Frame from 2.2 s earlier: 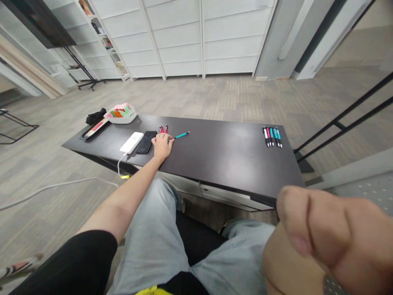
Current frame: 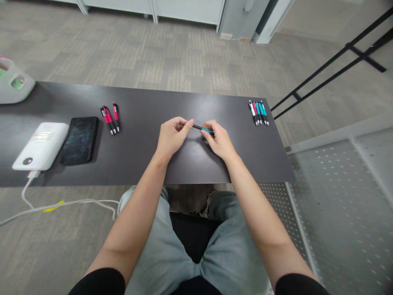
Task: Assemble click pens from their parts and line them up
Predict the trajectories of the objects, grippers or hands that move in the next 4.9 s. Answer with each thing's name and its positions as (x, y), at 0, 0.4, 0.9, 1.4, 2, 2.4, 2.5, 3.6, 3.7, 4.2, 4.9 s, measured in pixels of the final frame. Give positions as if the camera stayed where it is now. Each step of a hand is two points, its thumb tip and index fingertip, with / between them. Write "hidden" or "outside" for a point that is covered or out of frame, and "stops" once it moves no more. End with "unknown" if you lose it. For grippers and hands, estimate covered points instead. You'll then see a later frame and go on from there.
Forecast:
teal click pen barrel: (208, 131) (207, 130) (208, 126) (202, 136) (203, 128) (202, 129) (200, 127) (202, 131) (204, 132) (211, 131) (211, 130)
black pen grip section: (198, 127) (197, 125) (200, 119) (194, 121) (191, 118) (192, 118) (190, 117) (189, 118) (188, 117) (179, 111) (180, 113)
small pen tip cone: (193, 125) (186, 126) (179, 126) hidden hidden hidden hidden hidden hidden (178, 129) (178, 129)
left hand: (195, 118)/(188, 130) (177, 128)/(179, 125) (177, 132)/(179, 123) (201, 121)/(204, 119) (202, 117)/(195, 119) (201, 118)/(192, 121) (201, 116)/(192, 122) (201, 110)/(188, 122) (199, 109)/(186, 121) (181, 104)/(176, 109) (182, 122)/(186, 119)
right hand: (199, 130)/(201, 132) (199, 130)/(201, 132) (202, 123)/(200, 128) (197, 125)/(196, 139) (194, 126)/(198, 132) (195, 127)/(198, 129) (194, 125)/(198, 131) (191, 128)/(198, 130) (190, 130)/(198, 128) (196, 124)/(201, 129) (198, 123)/(202, 129)

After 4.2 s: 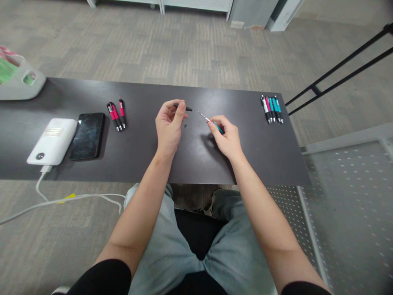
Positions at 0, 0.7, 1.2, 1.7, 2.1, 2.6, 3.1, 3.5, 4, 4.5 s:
black pen grip section: (187, 108) (187, 110) (186, 126) (193, 125) (187, 126) stops
small pen spring: (201, 115) (202, 114) (204, 115) (202, 115) (201, 116) (197, 116) (195, 118) (196, 122) stops
left hand: (188, 100)/(182, 105) (188, 119)/(193, 116) (192, 126)/(195, 123) (193, 131)/(196, 116) (189, 130)/(194, 115) (196, 115)/(193, 118) (191, 118)/(194, 121) (193, 124)/(196, 125) (194, 126)/(196, 129) (193, 126)/(196, 125)

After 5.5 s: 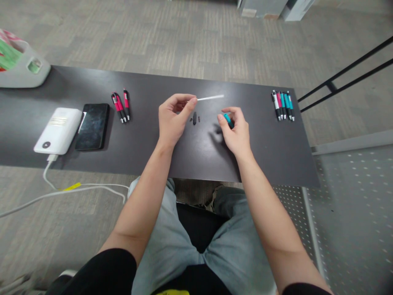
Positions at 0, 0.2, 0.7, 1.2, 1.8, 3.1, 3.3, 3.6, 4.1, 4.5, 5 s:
teal click pen barrel: (228, 120) (231, 118) (229, 119) (227, 121) (226, 122) (215, 132) (216, 131) (217, 130) (215, 132) stops
white ink refill: (208, 98) (204, 113) (210, 119) (204, 118) stops
left hand: (201, 97)/(196, 101) (200, 110)/(201, 111) (210, 135)/(212, 134) (210, 131)/(211, 131) (193, 126)/(195, 109) (195, 127)/(197, 114) (189, 119)/(192, 113) stops
right hand: (214, 114)/(220, 115) (217, 112)/(224, 113) (213, 115)/(220, 116) (210, 118)/(218, 116) (210, 121)/(216, 119) (199, 132)/(199, 133) (204, 130)/(199, 130) (208, 131)/(204, 131) (204, 133)/(201, 134) (204, 134)/(197, 130) (203, 135)/(198, 130)

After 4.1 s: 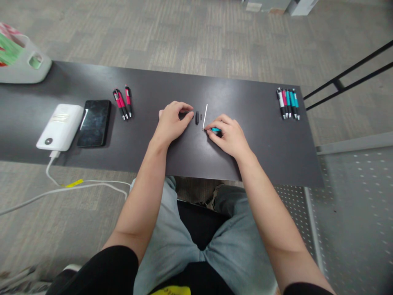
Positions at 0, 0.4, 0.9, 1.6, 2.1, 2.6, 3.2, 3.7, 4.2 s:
teal click pen barrel: (217, 130) (214, 132) (215, 132) (223, 123) (224, 119) (234, 111) (228, 116) (219, 119) (214, 122)
left hand: (189, 115)/(192, 112) (188, 115)/(192, 112) (189, 115)/(192, 112) (189, 115)/(192, 112) (190, 115)/(193, 112) (204, 123)/(207, 120) (212, 129)/(217, 127) (209, 126)/(211, 126) (178, 95)/(175, 101)
right hand: (206, 131)/(203, 132) (206, 132)/(199, 128) (205, 133)/(200, 128) (218, 122)/(219, 120) (216, 121)/(219, 111) (224, 109)/(229, 105) (222, 119)/(221, 116) (214, 124)/(212, 121) (217, 124)/(216, 114)

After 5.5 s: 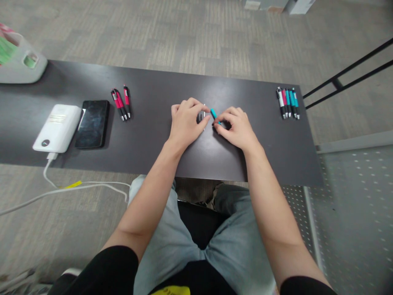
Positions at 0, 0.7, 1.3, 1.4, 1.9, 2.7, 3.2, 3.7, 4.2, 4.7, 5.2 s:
teal click pen barrel: (217, 118) (233, 94) (214, 110) (215, 108) (215, 110) (194, 98) (196, 106) (200, 103) (201, 102) (199, 109) (201, 113)
white ink refill: (204, 116) (204, 116) (204, 116) (204, 116) (204, 116) (204, 117) (206, 115) (212, 114) (229, 98) (229, 101) (222, 109)
small white click mechanism piece: (209, 114) (199, 98) (204, 99) (205, 100) (207, 103) hidden hidden hidden hidden hidden hidden
left hand: (205, 117)/(208, 114) (201, 96)/(197, 99) (209, 96)/(204, 94) (209, 97)/(202, 97) (209, 104)/(204, 103) (198, 83)/(190, 87) (202, 92)/(194, 94) (209, 98)/(199, 99) (209, 100)/(201, 100) (210, 109)/(206, 107) (211, 114)/(210, 111)
right hand: (210, 127)/(213, 126) (225, 104)/(228, 107) (211, 117)/(213, 115) (213, 116)/(214, 114) (214, 116)/(214, 114) (206, 126)/(201, 120) (211, 122)/(214, 122) (220, 118)/(221, 122) (228, 104)/(232, 112) (240, 96)/(234, 100) (234, 99)/(227, 104)

